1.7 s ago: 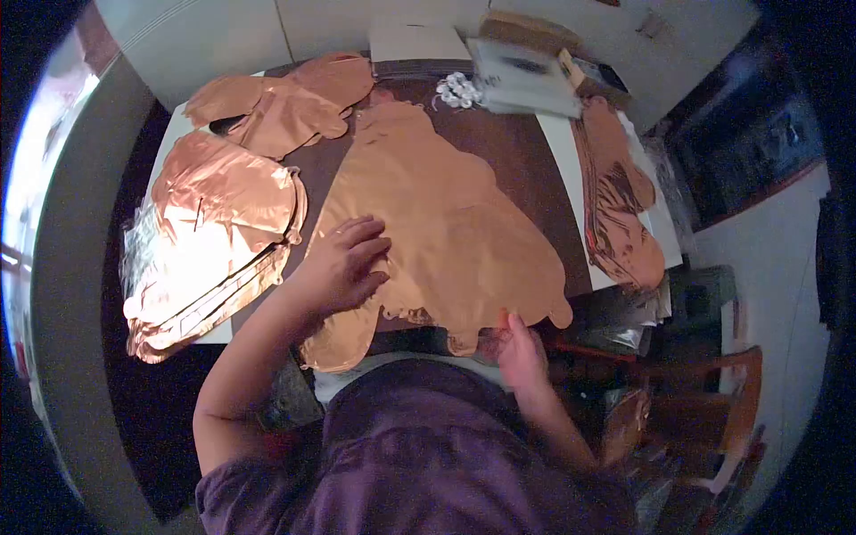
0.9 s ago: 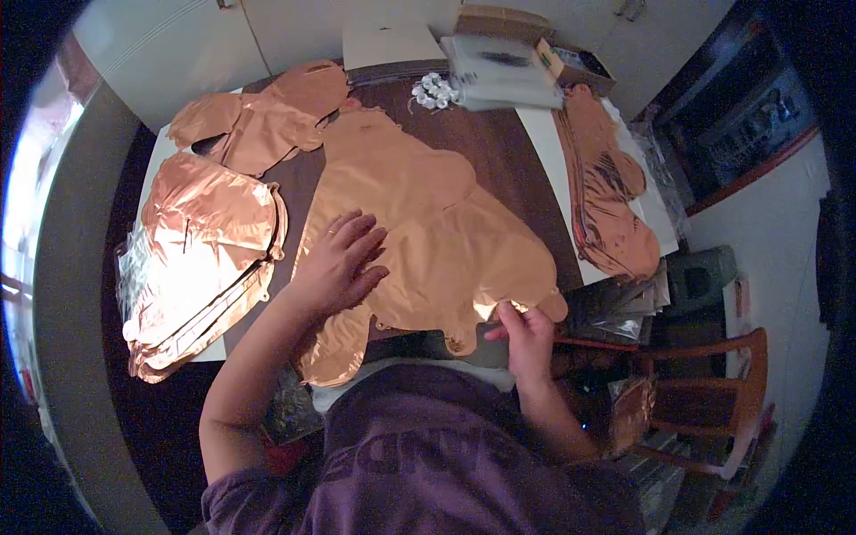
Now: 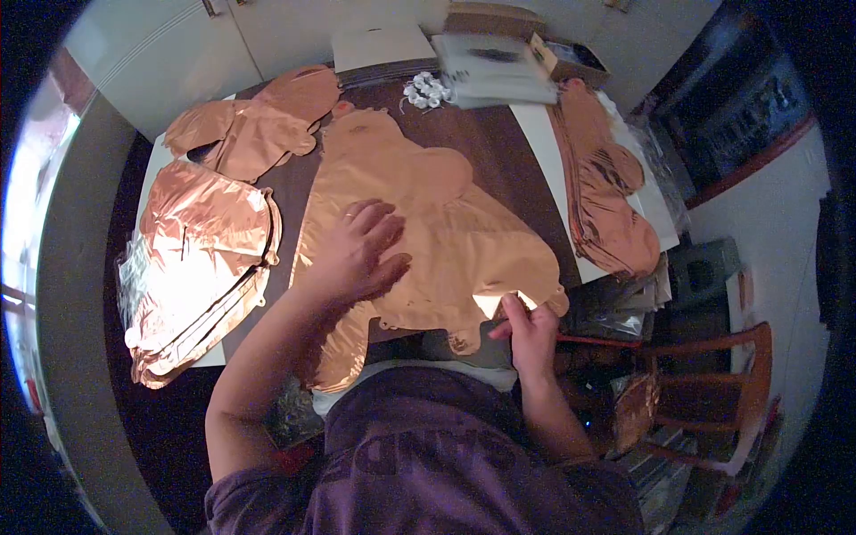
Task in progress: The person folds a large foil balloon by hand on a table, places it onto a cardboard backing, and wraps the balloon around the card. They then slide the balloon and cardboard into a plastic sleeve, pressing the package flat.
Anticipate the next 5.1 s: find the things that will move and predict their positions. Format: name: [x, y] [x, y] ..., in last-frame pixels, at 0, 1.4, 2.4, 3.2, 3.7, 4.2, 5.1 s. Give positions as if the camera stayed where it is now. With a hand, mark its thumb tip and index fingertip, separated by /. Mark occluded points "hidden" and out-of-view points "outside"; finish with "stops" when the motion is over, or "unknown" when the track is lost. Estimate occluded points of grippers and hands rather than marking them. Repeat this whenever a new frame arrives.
copper foil balloon: [412, 238] [401, 237] [404, 240] [399, 236] [392, 226] [383, 218] [376, 230]
left hand: [404, 262]/[402, 227] [411, 287]/[443, 227] [437, 273]/[453, 238] [421, 278]/[428, 243] [420, 281]/[426, 243] [420, 278]/[423, 243] [330, 261]/[325, 218]
right hand: [507, 296]/[502, 296] [464, 282]/[462, 244] [467, 294]/[462, 254] [484, 336]/[471, 305] [455, 169]/[472, 153] [436, 168]/[426, 146] [420, 212]/[410, 177]

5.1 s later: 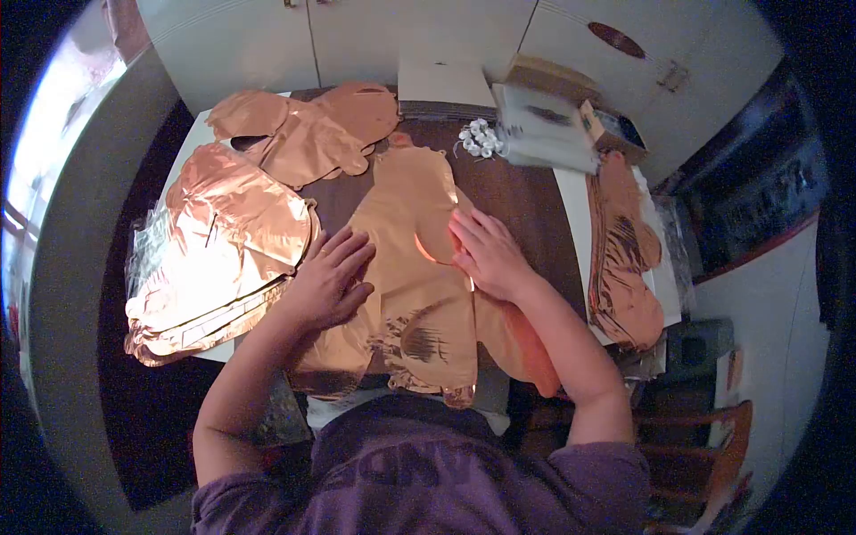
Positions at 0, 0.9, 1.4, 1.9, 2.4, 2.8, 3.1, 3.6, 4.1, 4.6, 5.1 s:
copper foil balloon: [415, 267] [426, 267] [423, 268] [427, 266] [437, 266] [434, 269] [432, 268] [432, 271] [432, 271] [427, 267] [429, 263]
left hand: [365, 288]/[369, 245] [373, 287]/[376, 246] [369, 288]/[371, 246] [446, 293]/[450, 240] [443, 298]/[448, 244] [432, 285]/[444, 243] [429, 282]/[443, 242] [427, 271]/[435, 230] [469, 250]/[473, 227] [472, 226]/[478, 208] [475, 222]/[471, 205]
right hand: [458, 258]/[455, 223] [474, 254]/[473, 220] [471, 253]/[469, 219] [471, 249]/[472, 220] [541, 328]/[559, 332] [483, 300]/[483, 282] [467, 273]/[476, 232] [464, 276]/[474, 232] [457, 285]/[472, 238] [448, 321]/[466, 267] [446, 328]/[464, 273]

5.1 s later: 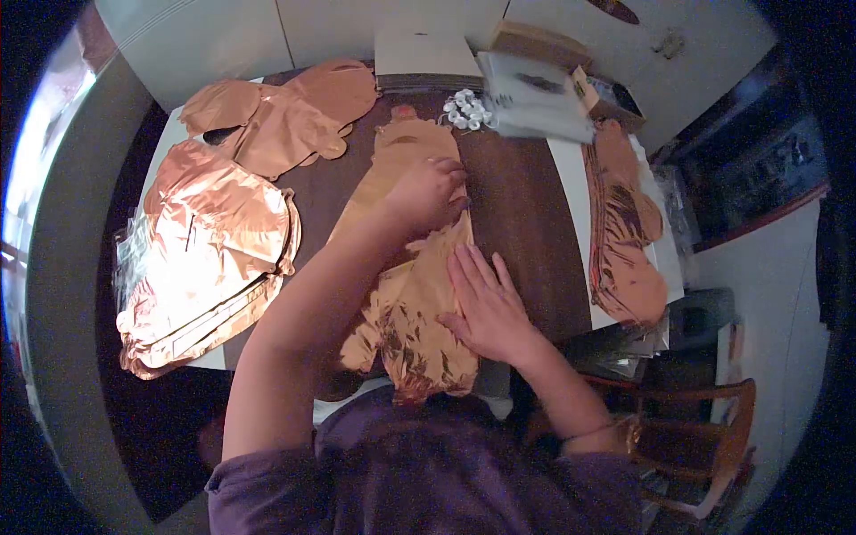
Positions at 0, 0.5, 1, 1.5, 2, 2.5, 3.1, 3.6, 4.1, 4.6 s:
copper foil balloon: [417, 247] [416, 251] [404, 267] [417, 260] [420, 257] [423, 255] [425, 249] [425, 255] [430, 255] [433, 255]
left hand: [465, 200]/[460, 182] [389, 169]/[383, 147] [316, 384]/[320, 371] [406, 282]/[380, 238] [409, 287]/[371, 228] [427, 288]/[393, 229] unknown
right hand: [439, 317]/[455, 257] [445, 316]/[455, 256] [450, 252]/[455, 204] [446, 248]/[445, 209] [447, 243]/[446, 211] [452, 199]/[452, 182] [409, 163]/[438, 131] [389, 169]/[418, 138] [420, 348]/[415, 318] [399, 389]/[397, 339]

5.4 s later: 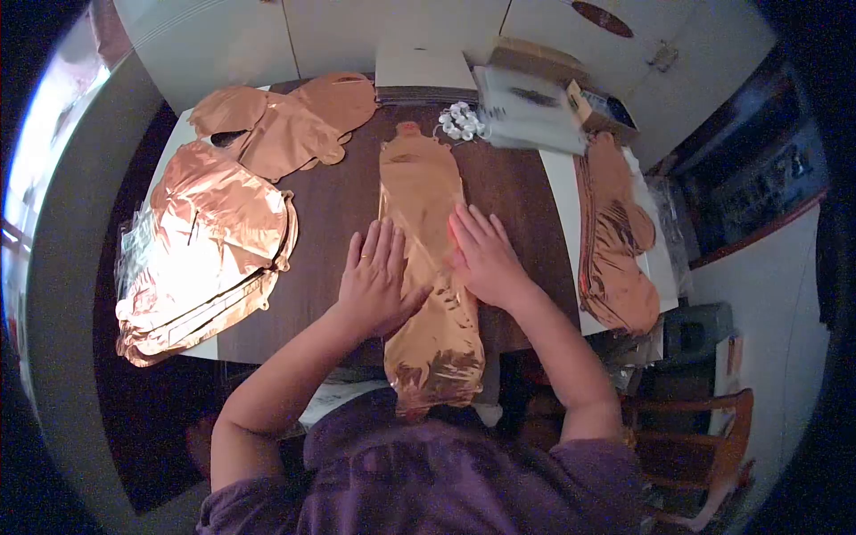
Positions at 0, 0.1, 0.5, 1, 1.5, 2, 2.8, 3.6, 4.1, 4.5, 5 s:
copper foil balloon: [428, 261] [428, 261] [427, 259] [428, 259] [427, 257] [427, 257] [426, 258] [428, 254] [424, 230] [424, 226] [426, 233]
right hand: [453, 255]/[455, 216] [449, 254]/[454, 214] [445, 257]/[454, 207] [438, 300]/[451, 240] unknown

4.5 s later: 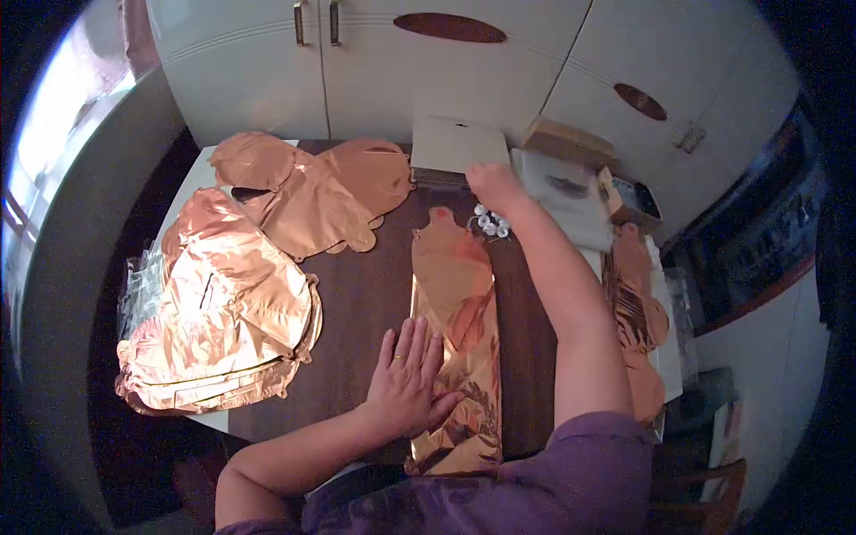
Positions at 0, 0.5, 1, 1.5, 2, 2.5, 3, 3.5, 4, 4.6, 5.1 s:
copper foil balloon: [455, 334] [456, 342] [452, 402] [453, 396] [456, 440] [456, 457] [455, 398] [474, 382] [478, 382] [490, 346] [478, 319]
cardboard backing card printed FALL: [459, 147] [464, 148] [456, 346] [445, 344] [454, 393] [450, 409] [446, 401] [462, 386] [563, 283] [474, 417] [470, 401]
left hand: [461, 396]/[434, 334] [460, 394]/[433, 333] [415, 392]/[393, 339] [394, 377]/[414, 344] [403, 428]/[431, 405] [408, 458]/[432, 422] [433, 447]/[452, 414] [450, 471]/[467, 415] [448, 475]/[475, 423] [448, 420]/[465, 389] [440, 398]/[464, 369]
right hand: [475, 183]/[475, 181] [492, 146]/[492, 148] [492, 368]/[479, 372] [487, 450]/[479, 417] [488, 462]/[482, 453] [490, 462]/[489, 451] [487, 426]/[501, 393] [520, 346]/[526, 332] [642, 296]/[633, 287] [525, 346]/[539, 335] [501, 306]/[506, 305]

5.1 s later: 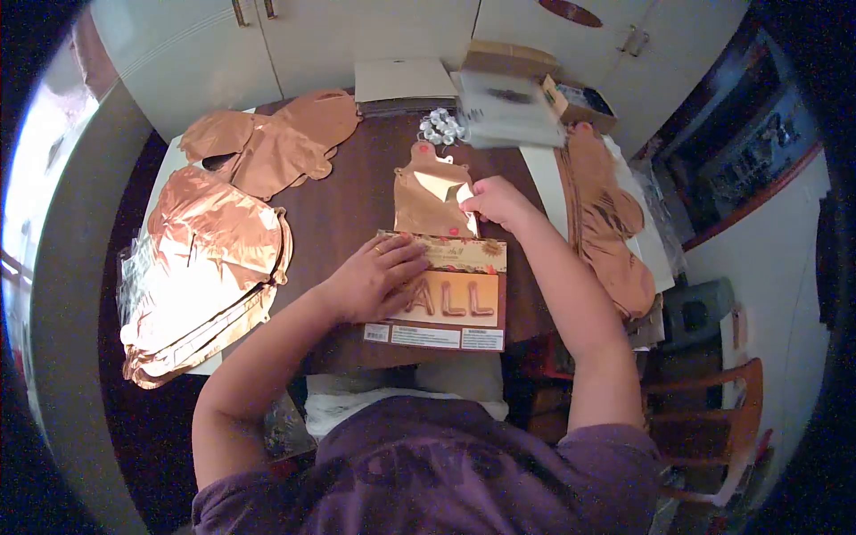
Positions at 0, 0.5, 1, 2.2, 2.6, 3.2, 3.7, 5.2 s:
copper foil balloon: [436, 217] [440, 271] [462, 321] [443, 294] [441, 293] [448, 293] [439, 294] [433, 258]
cardboard backing card printed FALL: [437, 289] [440, 288] [458, 343] [456, 315] [453, 312] [457, 313] [443, 313] [435, 292]
left hand: [410, 293]/[426, 260] [392, 304]/[399, 264] [440, 373]/[437, 303] [429, 335]/[416, 279] [420, 333]/[413, 280] [419, 332]/[414, 282] [411, 328]/[410, 274] [399, 344]/[392, 300]
right hand: [460, 208]/[466, 207] [484, 282]/[481, 273] [482, 378]/[471, 340] [493, 382]/[497, 373] [485, 330]/[483, 287] [510, 320]/[516, 299] [494, 313]/[495, 307] [488, 297]/[480, 299]

